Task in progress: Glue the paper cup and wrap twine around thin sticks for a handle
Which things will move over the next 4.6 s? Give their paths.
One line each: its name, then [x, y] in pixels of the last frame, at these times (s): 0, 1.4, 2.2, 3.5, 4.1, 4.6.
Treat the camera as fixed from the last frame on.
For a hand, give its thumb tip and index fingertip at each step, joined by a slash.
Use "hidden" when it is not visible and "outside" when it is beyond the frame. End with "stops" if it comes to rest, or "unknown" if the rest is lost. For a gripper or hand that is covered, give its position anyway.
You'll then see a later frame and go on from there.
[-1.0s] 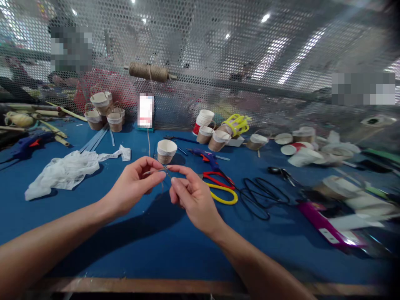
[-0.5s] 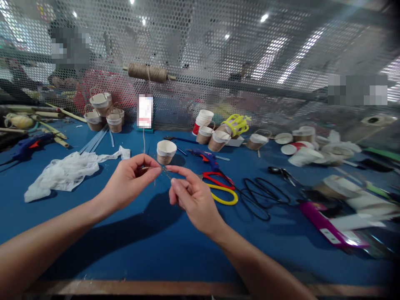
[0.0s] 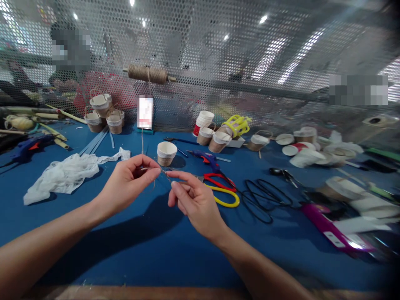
thin twisted wire stick: [165, 174] [167, 181] [167, 176] [165, 185] [166, 182] [167, 188]
jute twine strand: [143, 145] [146, 152] [145, 148] [148, 151] stops
left hand: [160, 170]/[158, 172] [171, 184]/[164, 185] [163, 176]/[159, 179] [159, 183]/[158, 190] [164, 184]/[158, 190] [163, 188]/[161, 195]
right hand: [173, 184]/[165, 173] [170, 182]/[168, 181] [170, 182]/[169, 181] [172, 188]/[168, 191] [171, 185]/[169, 186] [172, 189]/[167, 193]

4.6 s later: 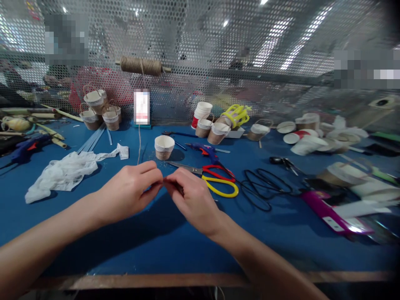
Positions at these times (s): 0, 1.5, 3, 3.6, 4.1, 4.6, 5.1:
right hand: [170, 182]/[165, 186] [168, 178]/[167, 183] [171, 176]/[168, 180] [167, 179]/[167, 183] [168, 175]/[168, 177] [170, 177]/[169, 180] [169, 186]/[165, 192]

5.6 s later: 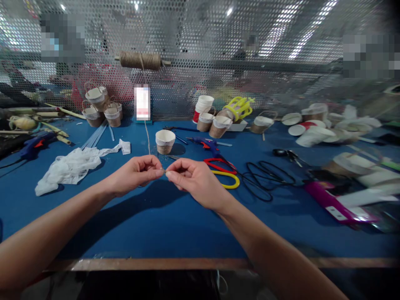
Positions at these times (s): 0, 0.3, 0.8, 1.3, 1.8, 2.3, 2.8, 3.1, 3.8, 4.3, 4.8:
thin twisted wire stick: [165, 172] [165, 167] [165, 167] [163, 168] [164, 167] [164, 173] [159, 197] [154, 206] [158, 195] [161, 194] [165, 187]
left hand: [165, 170]/[159, 173] [163, 165]/[159, 170] [164, 166]/[160, 168] [163, 166]/[159, 169] [163, 168]/[160, 170] [162, 162]/[157, 167] [160, 165]/[155, 170] [161, 167]/[156, 176] [162, 167]/[158, 171] [161, 166]/[159, 170] [164, 169]/[158, 171]
right hand: [166, 174]/[168, 176] [169, 167]/[171, 170] [165, 167]/[168, 170] [162, 167]/[167, 170] [164, 166]/[167, 170] [162, 167]/[164, 171] [159, 173]/[164, 177] [173, 160]/[170, 163] [156, 178]/[161, 182] [157, 176]/[163, 178] [158, 175]/[164, 177]

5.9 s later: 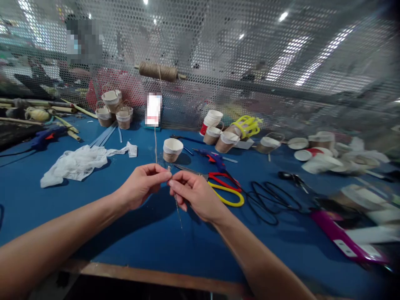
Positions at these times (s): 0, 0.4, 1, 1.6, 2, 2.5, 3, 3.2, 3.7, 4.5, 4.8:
thin twisted wire stick: [176, 202] [172, 201] [172, 199] [172, 202] [172, 202] [172, 203] [173, 206] [173, 201] [173, 197] [176, 201] [171, 191]
right hand: [167, 181]/[171, 187] [166, 183]/[169, 187] [166, 181]/[171, 186] [168, 184]/[172, 186] [168, 183]/[171, 186] [164, 183]/[171, 186] [166, 189]/[172, 190] [165, 186]/[173, 187] [167, 183]/[170, 185] [168, 182]/[171, 185] [162, 186]/[168, 187]

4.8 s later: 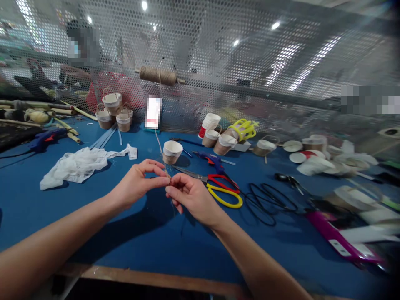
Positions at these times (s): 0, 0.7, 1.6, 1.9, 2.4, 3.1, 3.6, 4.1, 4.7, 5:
thin twisted wire stick: [173, 192] [176, 197] [173, 190] [175, 189] [173, 187] [172, 187] [176, 214] [180, 213] [174, 203] [172, 197]

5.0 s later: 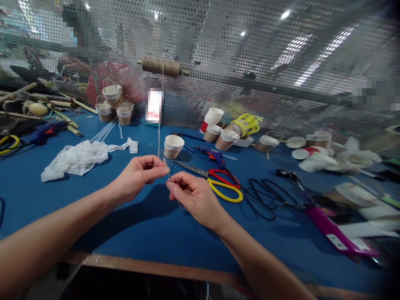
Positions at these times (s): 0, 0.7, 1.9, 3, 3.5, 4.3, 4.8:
thin twisted wire stick: [174, 190] [175, 205] [182, 205] [176, 193] [178, 193] [175, 191] [179, 219]
left hand: [171, 170]/[162, 172] [174, 177]/[167, 177] [173, 173]/[167, 176] [171, 173]/[172, 175] [172, 176]/[172, 175] [172, 175]/[168, 177] [185, 216]/[184, 220]
right hand: [168, 184]/[169, 189] [169, 185]/[170, 190] [173, 181]/[173, 187] [171, 177]/[172, 180] [171, 177]/[171, 181] [170, 181]/[170, 185] [173, 164]/[165, 175]

